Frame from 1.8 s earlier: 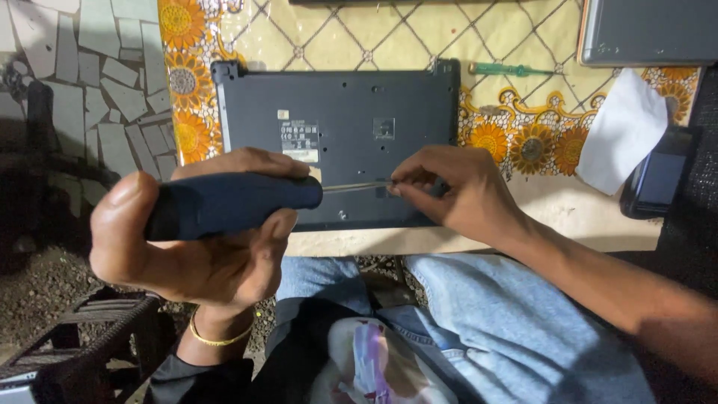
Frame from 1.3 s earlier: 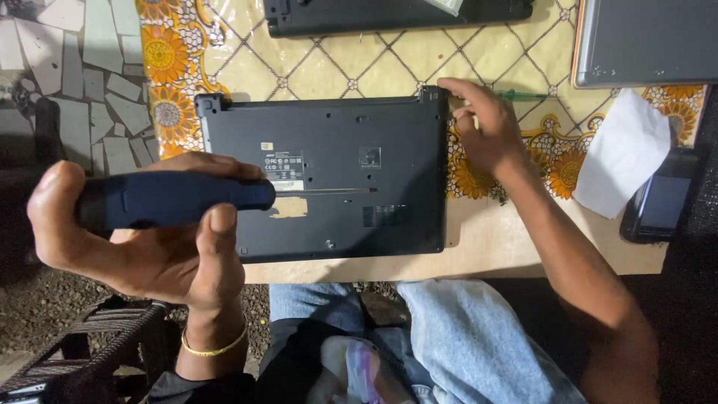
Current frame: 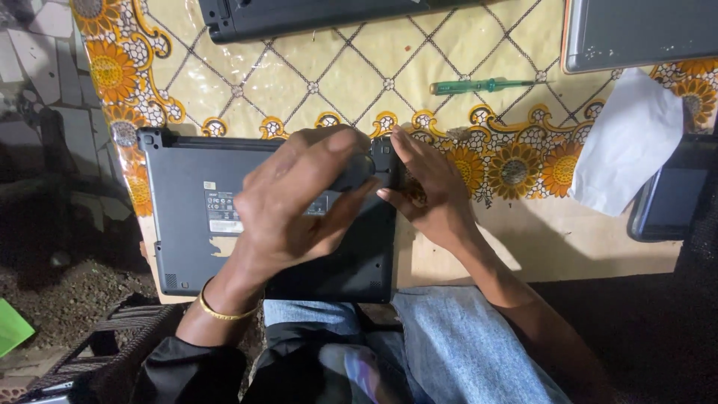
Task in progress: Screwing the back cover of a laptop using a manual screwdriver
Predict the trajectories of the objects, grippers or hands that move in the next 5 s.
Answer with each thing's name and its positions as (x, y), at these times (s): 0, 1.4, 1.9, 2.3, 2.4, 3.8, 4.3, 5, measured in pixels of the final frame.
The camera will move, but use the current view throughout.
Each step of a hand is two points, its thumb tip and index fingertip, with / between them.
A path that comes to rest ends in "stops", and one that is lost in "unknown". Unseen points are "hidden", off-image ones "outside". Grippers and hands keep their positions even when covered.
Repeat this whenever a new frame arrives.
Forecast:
blue-handled screwdriver: (357, 173) (376, 173) hidden hidden hidden (438, 189) hidden hidden
left hand: (374, 175)/(345, 135) (389, 212)/(410, 172) (433, 260)/(454, 192) (382, 252)/(444, 189) (435, 256)/(479, 185) (446, 217)/(464, 196) (408, 274)/(452, 238) (428, 229)/(467, 183)
right hand: (381, 194)/(395, 134) (386, 191)/(398, 133) (402, 182)/(427, 176) (429, 202)/(458, 190) (430, 192)/(453, 194) (416, 156)/(430, 149) (399, 238)/(420, 214) (378, 164)/(382, 134)

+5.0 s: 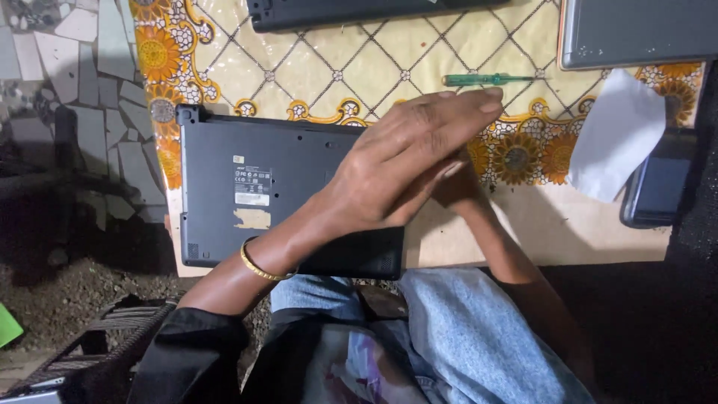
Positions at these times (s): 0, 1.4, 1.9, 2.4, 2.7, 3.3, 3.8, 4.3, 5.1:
blue-handled screwdriver: hidden (405, 127) (391, 166) (406, 182) (415, 195) (418, 208) (416, 248) (407, 231) (393, 203)
left hand: (453, 164)/(487, 121) (433, 152)/(453, 115) (425, 188)/(442, 155) (419, 202)/(446, 182) (419, 203)/(466, 196) (423, 219)/(467, 209) (438, 288)/(461, 261) (480, 270)/(532, 259) (409, 218)/(438, 206)
right hand: (394, 145)/(399, 118) (400, 167)/(413, 131) (411, 155)/(400, 125) (412, 155)/(398, 126) (412, 155)/(399, 125) (413, 156)/(398, 125) (411, 156)/(400, 125) (411, 155)/(399, 124) (423, 157)/(413, 128)

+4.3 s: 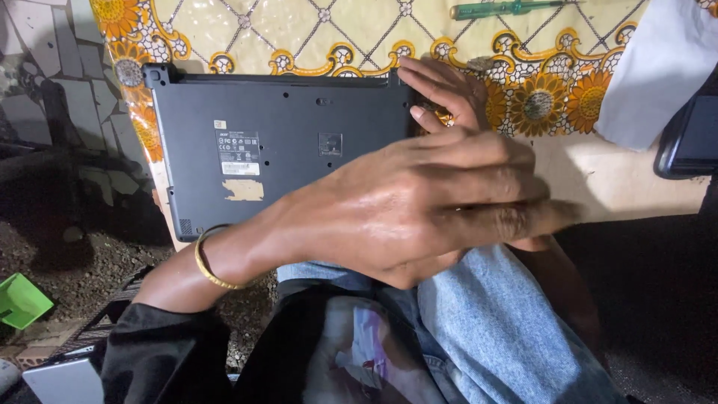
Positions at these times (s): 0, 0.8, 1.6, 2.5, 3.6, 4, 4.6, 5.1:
blue-handled screwdriver: (406, 195) (388, 162) (379, 173) (359, 178) (343, 186) (340, 181) (358, 174) (391, 200)
left hand: (497, 241)/(563, 224) (408, 180)/(444, 163) (358, 195)/(362, 155) (349, 222)/(356, 197) (318, 231)/(319, 200) (317, 222)/(321, 186) (375, 195)/(407, 175) (406, 203)/(438, 198)
right hand: (413, 106)/(398, 69) (427, 107)/(415, 74) (459, 148)/(453, 147) (461, 140)/(451, 150) (449, 151)/(441, 155) (447, 150)/(432, 151) (445, 143)/(433, 148) (442, 144)/(434, 148)

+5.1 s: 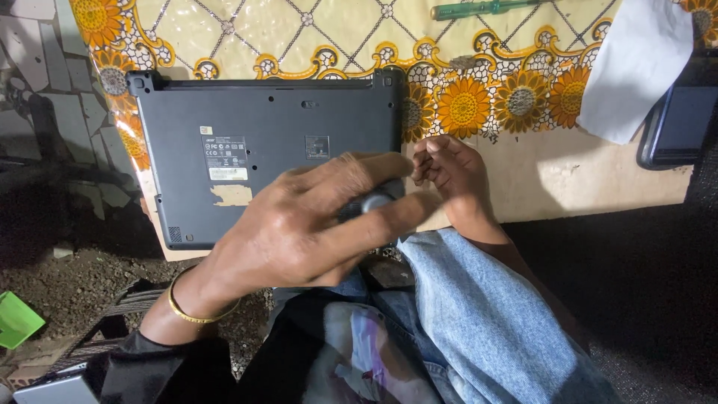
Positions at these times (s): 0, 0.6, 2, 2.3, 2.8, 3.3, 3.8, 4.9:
blue-handled screwdriver: (372, 203) (414, 205) (443, 193) (413, 174) (431, 173) (450, 172) (469, 171) (419, 176)
left hand: (388, 206)/(419, 200) (406, 205)/(476, 201) (451, 241)/(507, 201) (436, 221)/(488, 161) (446, 237)/(487, 182) (467, 224)/(488, 188) (470, 218)/(473, 139) (460, 228)/(466, 163)
right hand: (428, 147)/(421, 151) (429, 152)/(421, 150) (427, 198)/(423, 169) (432, 198)/(428, 173) (400, 192)/(410, 167) (430, 185)/(433, 184) (429, 140)/(445, 135) (409, 192)/(428, 140)

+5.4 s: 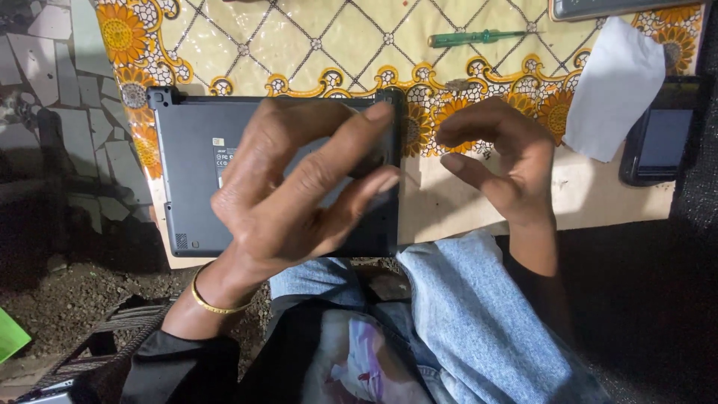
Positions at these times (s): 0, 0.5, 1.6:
blue-handled screwdriver: (366, 160) (225, 144) (263, 162)
left hand: (396, 169)/(372, 113) (168, 150)/(182, 99) (215, 152)/(196, 120)
right hand: (440, 158)/(445, 130) (400, 179)/(401, 146) (489, 164)/(495, 157)

